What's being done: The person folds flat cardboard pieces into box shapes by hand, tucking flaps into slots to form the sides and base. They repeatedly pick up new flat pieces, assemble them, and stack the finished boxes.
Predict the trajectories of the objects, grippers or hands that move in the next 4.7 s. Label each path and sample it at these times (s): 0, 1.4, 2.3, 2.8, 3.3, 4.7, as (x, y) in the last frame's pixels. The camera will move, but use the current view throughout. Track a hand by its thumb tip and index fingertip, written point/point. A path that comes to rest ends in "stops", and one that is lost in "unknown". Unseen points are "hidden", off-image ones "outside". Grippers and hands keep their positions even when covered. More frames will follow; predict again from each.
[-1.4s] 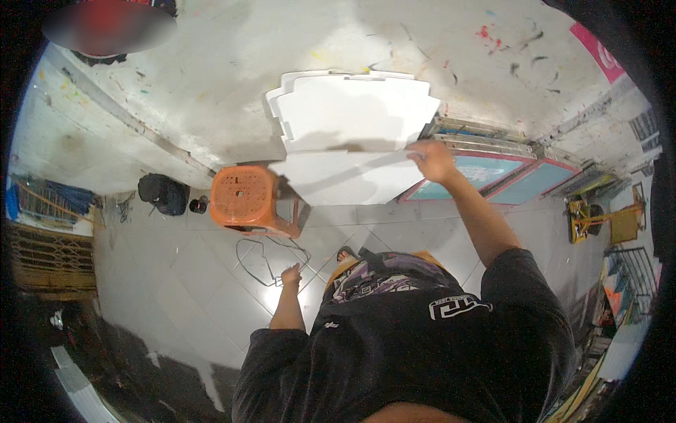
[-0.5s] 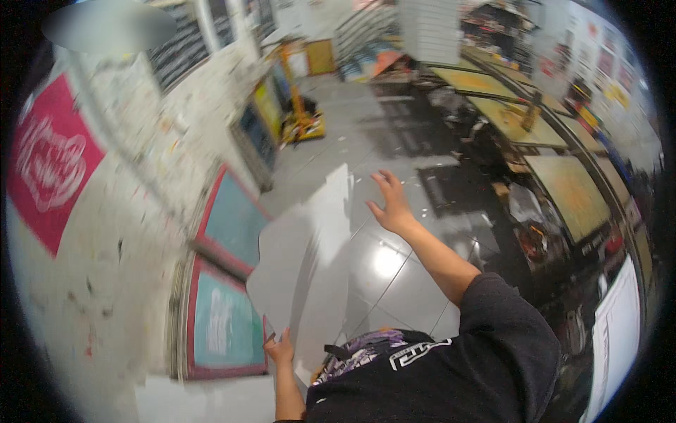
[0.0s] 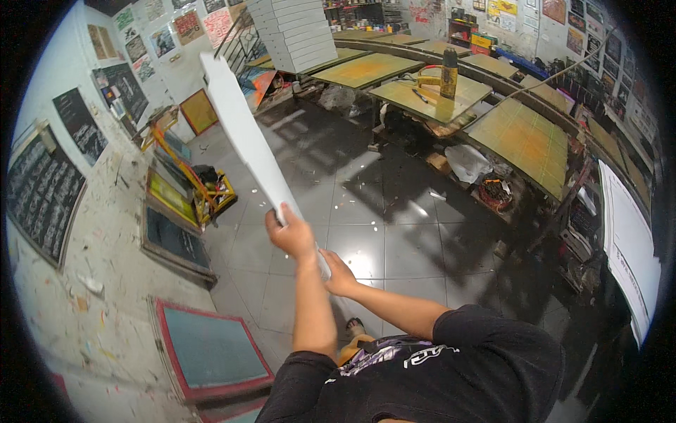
white and brown cardboard box blank: (264, 169) (332, 92) (327, 96) hidden hidden hidden
left hand: (281, 203)/(279, 207) (298, 113)/(302, 112) (306, 124)/(315, 121) unknown
right hand: (317, 279)/(322, 248) (384, 81)/(392, 80) (315, 99)/(325, 89) (317, 92)/(328, 85) (320, 99)/(330, 93) (297, 86)/(304, 80)

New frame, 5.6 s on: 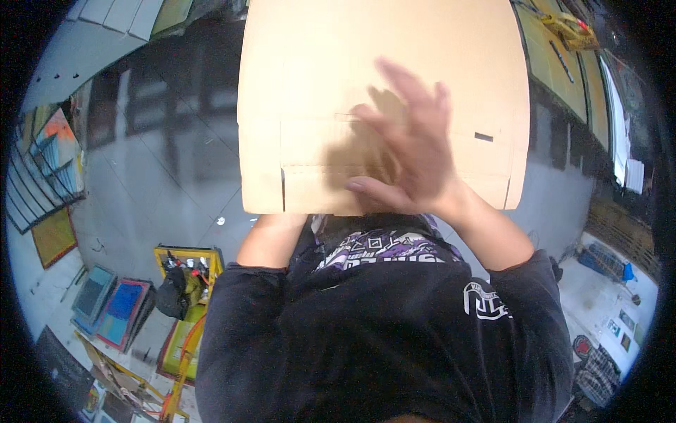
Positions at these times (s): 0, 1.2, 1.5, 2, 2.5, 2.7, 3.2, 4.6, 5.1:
white and brown cardboard box blank: hidden (389, 62) (394, 60) (394, 52) (397, 51) (396, 50) (395, 49) (395, 53) (402, 58)
right hand: (358, 181)/(372, 113) (336, 156)/(365, 115) (344, 155)/(370, 113) (419, 133)/(429, 109) (418, 138)/(426, 113) (418, 137)/(426, 113) (420, 139)/(429, 115) (469, 194)/(464, 161) (486, 192)/(480, 170)

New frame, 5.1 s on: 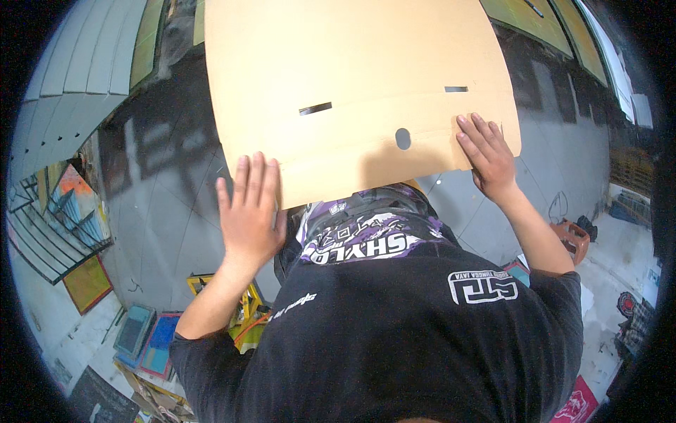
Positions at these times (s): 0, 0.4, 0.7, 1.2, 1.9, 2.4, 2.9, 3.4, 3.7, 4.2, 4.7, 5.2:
white and brown cardboard box blank: (349, 48) (360, 51) (361, 54) outside (350, 27) (351, 17) (347, 7) (362, 9) (359, 3) (359, 13) (355, 21) (346, 7)
left hand: (271, 207)/(275, 162) (278, 199)/(287, 159) (269, 202)/(294, 165) (260, 78)/(254, 91) (209, 183)/(187, 150) (214, 114)/(218, 108) (260, 116)/(264, 71) (270, 104)/(269, 76) (209, 101)/(227, 67) (245, 96)/(217, 90) (298, 112)/(257, 68) (298, 81)/(280, 106)
right hand: (475, 156)/(459, 134) (478, 161)/(465, 139) (492, 153)/(474, 139) (481, 48)/(471, 52) (525, 112)/(523, 82) (507, 76)/(500, 65) (484, 79)/(481, 45) (538, 118)/(490, 75) (526, 96)/(514, 44) (501, 69)/(516, 46) (474, 82)/(488, 42) (477, 83)/(486, 45)

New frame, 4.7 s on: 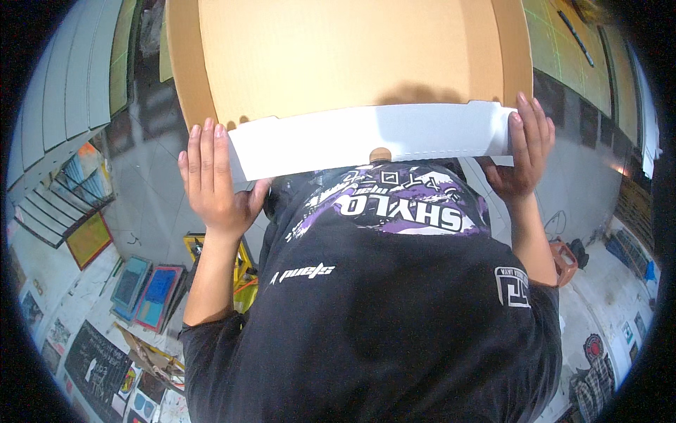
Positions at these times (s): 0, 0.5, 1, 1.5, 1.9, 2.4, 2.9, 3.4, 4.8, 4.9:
white and brown cardboard box blank: (349, 42) (338, 26) outside (351, 15) (348, 33) (337, 48) (341, 51) (330, 66) outside outside
left hand: (268, 166)/(219, 128) (257, 159)/(244, 174) (264, 153)/(254, 162) (263, 148)/(272, 147) (256, 163)/(246, 129) (253, 180)/(223, 145) (250, 174)/(243, 134) (253, 187)/(268, 152) (200, 81)/(199, 58) (190, 36)/(187, 14)
right hand: (477, 147)/(511, 109) (480, 149)/(506, 112) (497, 158)/(489, 110) (480, 137)/(464, 118) (484, 148)/(492, 110) (468, 155)/(479, 141) (476, 153)/(470, 134) (469, 163)/(450, 144) (481, 128)/(494, 93) (478, 106)/(503, 70)

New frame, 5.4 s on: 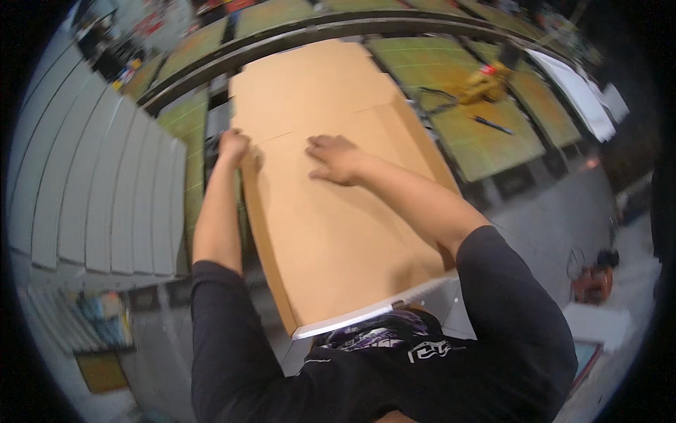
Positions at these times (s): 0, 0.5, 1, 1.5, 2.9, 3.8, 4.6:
white and brown cardboard box blank: (333, 169) (333, 173) (332, 170) (330, 170) (332, 172) (327, 171) (325, 147)
left hand: (247, 141)/(242, 134) (246, 154)/(246, 154) (242, 157)/(241, 158) (243, 158)/(241, 161) (246, 159)/(240, 159) (247, 126)/(233, 135) (218, 112)/(206, 121)
right hand: (313, 175)/(310, 148) (294, 165)/(286, 150) (275, 183)/(266, 162) (263, 187)/(256, 160) (277, 161)/(260, 152) (367, 86)/(372, 75) (382, 47)/(384, 42)

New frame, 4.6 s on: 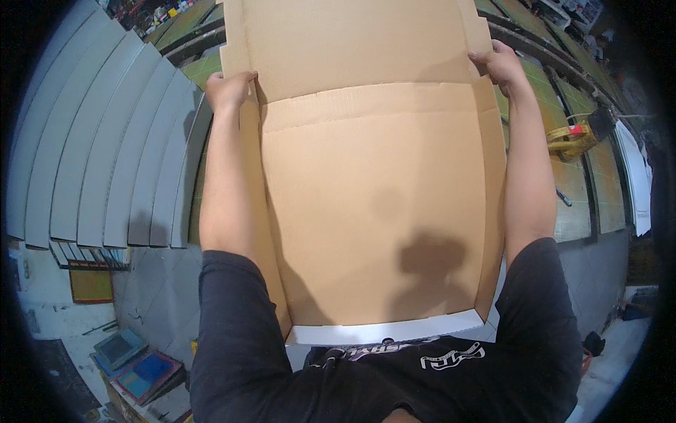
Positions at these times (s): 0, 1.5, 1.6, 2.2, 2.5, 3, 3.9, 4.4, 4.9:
white and brown cardboard box blank: (370, 148) (380, 167) (382, 168) (385, 165) (386, 164) (374, 166) stops
left hand: (254, 73)/(239, 79) (429, 191)/(402, 134) (428, 189)/(402, 132) (428, 179)/(402, 126) (303, 105)/(281, 91) (286, 112)/(280, 113) (294, 118)/(282, 117) (286, 119)/(285, 118) (294, 115)/(289, 108)
right hand: (471, 52)/(474, 45) (463, 97)/(474, 93) (465, 96)/(479, 91) (471, 134)/(463, 127) (471, 137)/(463, 125) (315, 124)/(300, 102) (323, 117)/(313, 102) (318, 117)/(312, 104) (315, 120)/(311, 107)

